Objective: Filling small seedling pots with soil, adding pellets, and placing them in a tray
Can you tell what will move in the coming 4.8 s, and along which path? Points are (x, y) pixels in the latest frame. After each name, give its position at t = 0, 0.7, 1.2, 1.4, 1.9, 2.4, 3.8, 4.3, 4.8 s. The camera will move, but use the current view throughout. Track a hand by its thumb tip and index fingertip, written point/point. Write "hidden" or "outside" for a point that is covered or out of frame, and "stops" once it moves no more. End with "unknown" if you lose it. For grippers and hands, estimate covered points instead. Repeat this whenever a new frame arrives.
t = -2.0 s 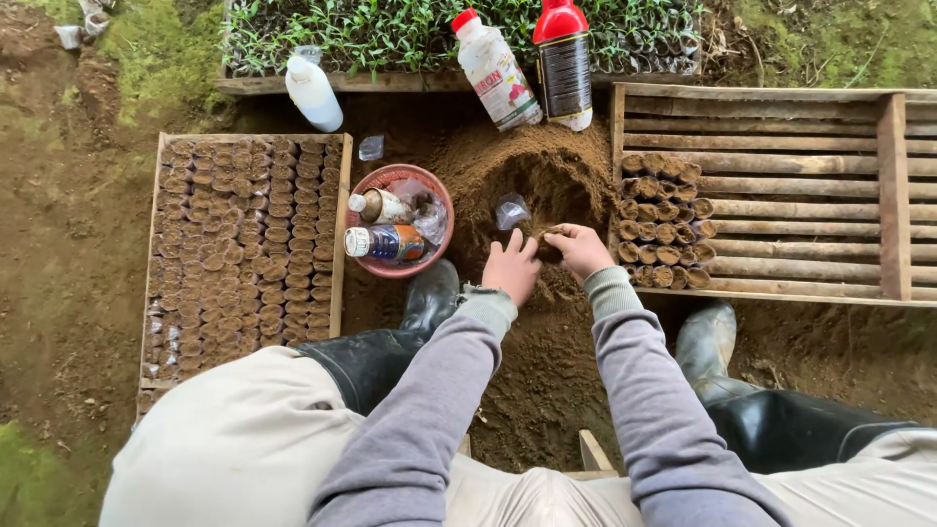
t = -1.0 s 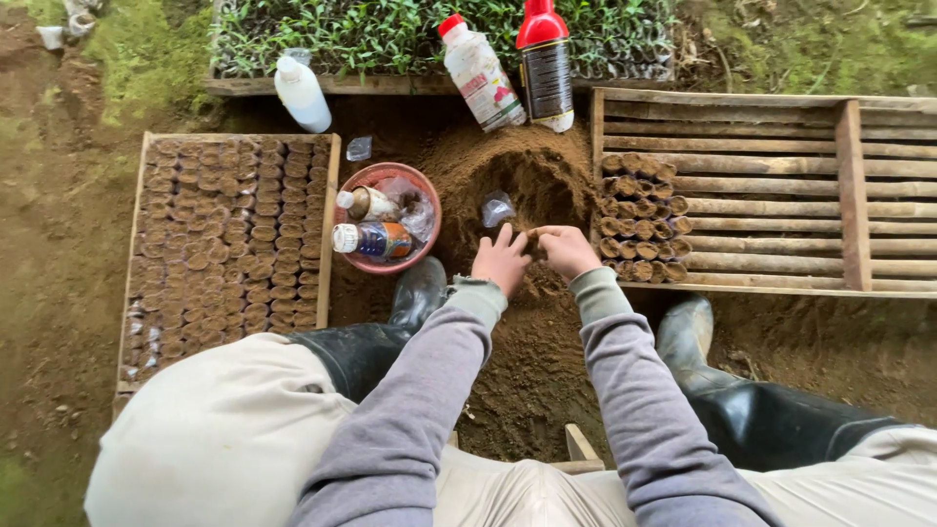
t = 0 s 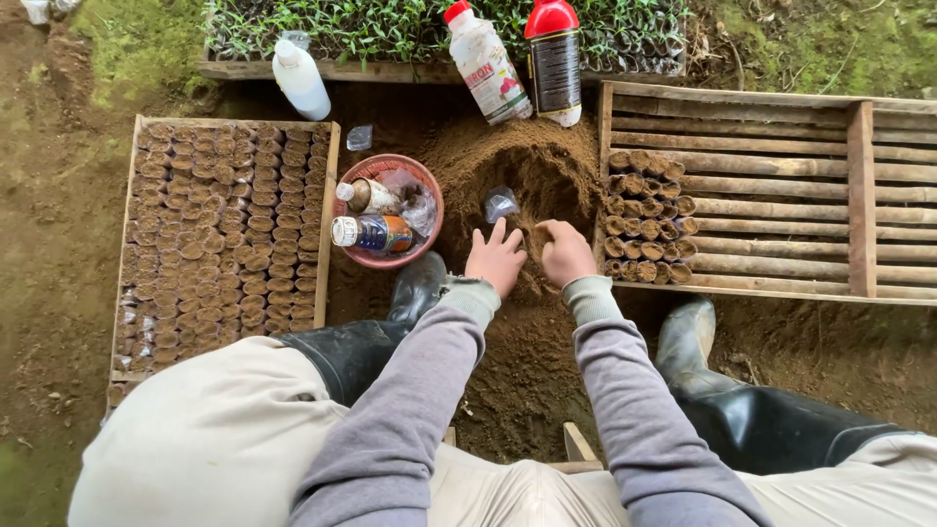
left hand: (513, 262)/(519, 256) (513, 262)/(519, 256) (517, 265)/(521, 261) (516, 265)/(519, 260) (500, 284)/(520, 254) (503, 280)/(521, 255) (497, 251)/(493, 231) (505, 215)/(514, 254) (500, 204)/(526, 226)
right hand: (550, 242)/(534, 227) (527, 246)/(529, 234) (539, 259)/(522, 243) (538, 265)/(523, 245) (528, 290)/(526, 274) (528, 243)/(526, 230) (528, 253)/(529, 248) (527, 256)/(524, 250) (512, 257)/(513, 237)

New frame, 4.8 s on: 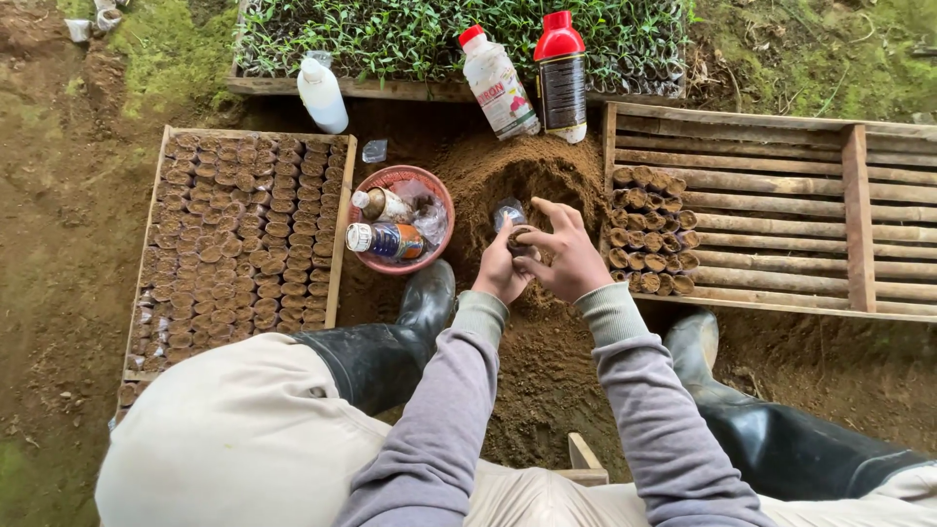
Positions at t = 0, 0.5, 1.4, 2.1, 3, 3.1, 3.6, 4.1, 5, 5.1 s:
small clear plastic seedling bag: (523, 244) (514, 242) (497, 230) (512, 232) (533, 245) (533, 245) (522, 248) (535, 250) stops
left hand: (506, 211)/(531, 232) (500, 201)/(531, 226) (480, 204)/(509, 235) (487, 204)/(525, 236) (515, 203)/(551, 241) (516, 205)/(552, 240) (510, 198)/(544, 234) (527, 193)/(548, 241) (532, 196)/(554, 235) (534, 198)/(553, 236)
right hand: (517, 260)/(519, 242) (513, 257)/(507, 243) (524, 254)/(524, 243) (590, 186)/(574, 200) (608, 169)/(572, 214) (609, 171)/(572, 217) (548, 206)/(535, 192) (539, 229)/(538, 203) stops

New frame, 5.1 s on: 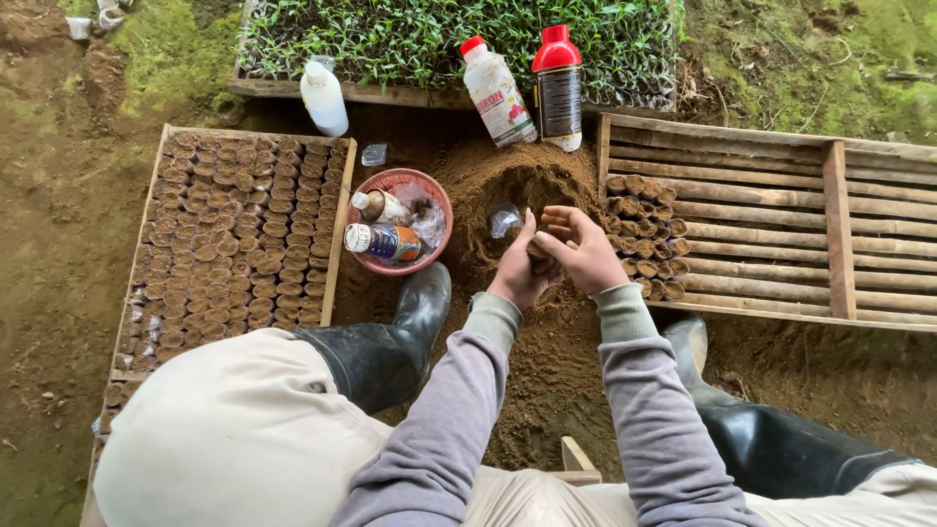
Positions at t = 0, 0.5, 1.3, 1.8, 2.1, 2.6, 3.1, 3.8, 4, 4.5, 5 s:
small clear plastic seedling bag: (540, 250) (545, 238) (694, 241) (692, 284) stops
small clear plastic seedling bag: (504, 222) (504, 222) (504, 222) (504, 222) (504, 222) (504, 222) (504, 222) (504, 222) (508, 224) (520, 234) (537, 237)
left hand: (534, 204)/(552, 241) (521, 216)/(546, 230) (560, 225)/(570, 243) (566, 231)/(567, 246) (570, 228)/(568, 244) (557, 231)/(557, 247) (533, 233)/(537, 249) (495, 233)/(509, 249) (488, 231)/(504, 246) (525, 248)/(505, 239) (538, 248)/(528, 230)
right hand: (535, 237)/(543, 209) (532, 234)/(541, 216) (669, 257)/(681, 240) (673, 292)/(682, 281) (688, 282)/(689, 280) (675, 290)/(684, 284) (689, 273)/(708, 268) (513, 254)/(508, 233) (531, 246)/(518, 230) (538, 242)/(528, 233) (557, 251)/(551, 239)

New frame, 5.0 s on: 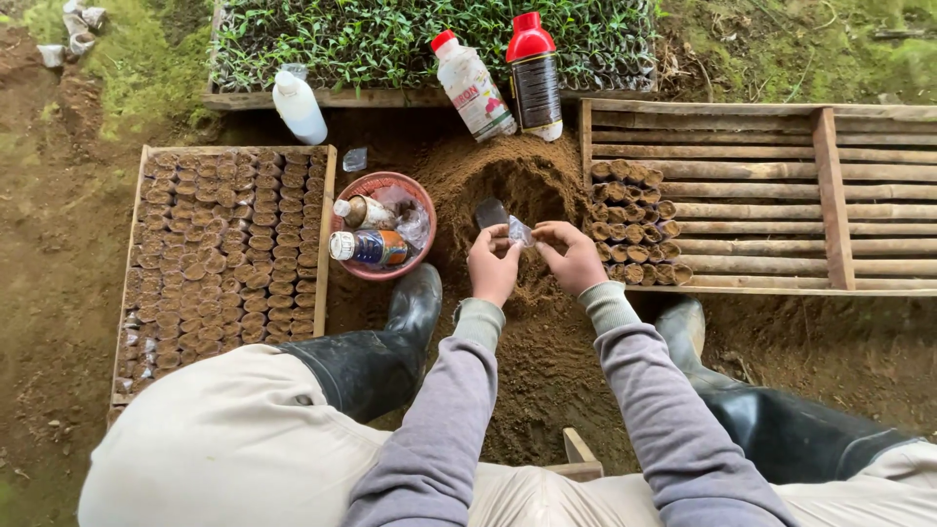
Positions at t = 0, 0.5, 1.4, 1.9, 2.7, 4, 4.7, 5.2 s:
small clear plastic seedling bag: (518, 231) (530, 230) (532, 233) (541, 235) (545, 235) (554, 229) (518, 229) (491, 240)
left hand: (520, 242)/(509, 225) (532, 246)/(524, 222) (525, 240)/(526, 228) (535, 243)/(540, 239) (529, 228)/(526, 223) (556, 277)/(557, 243) (527, 271)/(524, 245) (500, 277)/(499, 253)
right hand: (539, 244)/(532, 232) (538, 245)/(538, 232) (541, 229)/(539, 232) (544, 231)/(547, 222) (553, 223)/(551, 230) (565, 221)/(565, 230) (549, 235)/(551, 236) (525, 246)/(523, 226)

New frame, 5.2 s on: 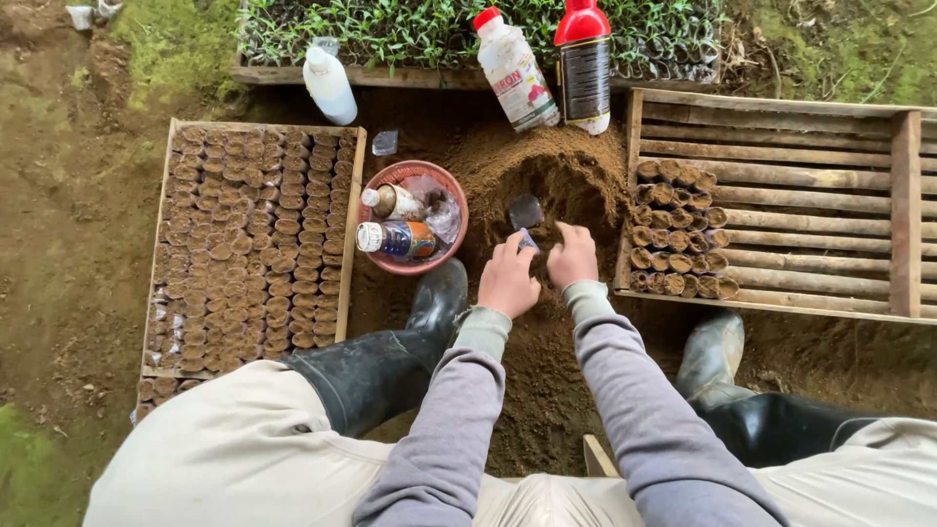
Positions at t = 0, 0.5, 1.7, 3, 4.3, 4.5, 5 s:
small clear plastic seedling bag: (526, 242) (530, 246) (548, 256) (556, 254) (535, 249) stops
left hand: (533, 282)/(533, 255) (526, 287)/(537, 259) (548, 286)/(554, 278) (556, 287)/(561, 276) (536, 288)/(538, 265) (536, 288)/(539, 262) (529, 289)/(537, 266)
right hand: (560, 246)/(558, 224) (552, 277)/(553, 262) (564, 264)/(556, 250) (576, 280)/(559, 262) (558, 305)/(554, 304) (554, 284)/(561, 278) (569, 228)/(567, 236)

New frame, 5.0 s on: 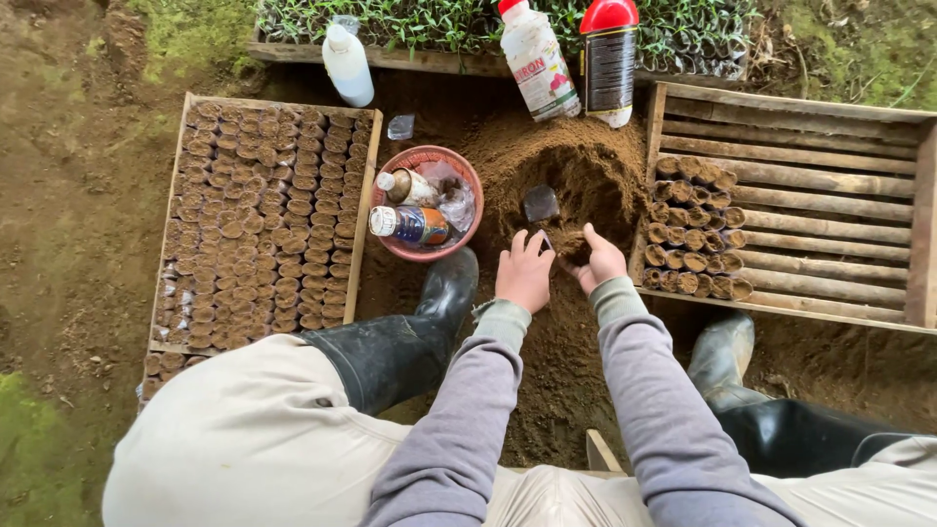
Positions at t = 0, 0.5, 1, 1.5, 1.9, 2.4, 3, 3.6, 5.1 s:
small clear plastic seedling bag: (543, 242) (556, 246) (560, 249) (560, 250) (573, 249) (565, 249) (544, 251) stops
left hand: (540, 281)/(549, 259) (556, 279)/(559, 271) (559, 276)/(565, 269) (559, 280)/(566, 271) (574, 278)/(576, 269) (565, 275)/(568, 269) (547, 294)/(548, 269) stops
right hand: (583, 221)/(580, 230) (563, 245)/(565, 239) (567, 257)/(558, 247) (575, 261)/(561, 242) (580, 255)/(584, 244) (591, 269)/(573, 263) (598, 259)/(582, 249) (573, 226)/(583, 230) (567, 275)/(550, 250)

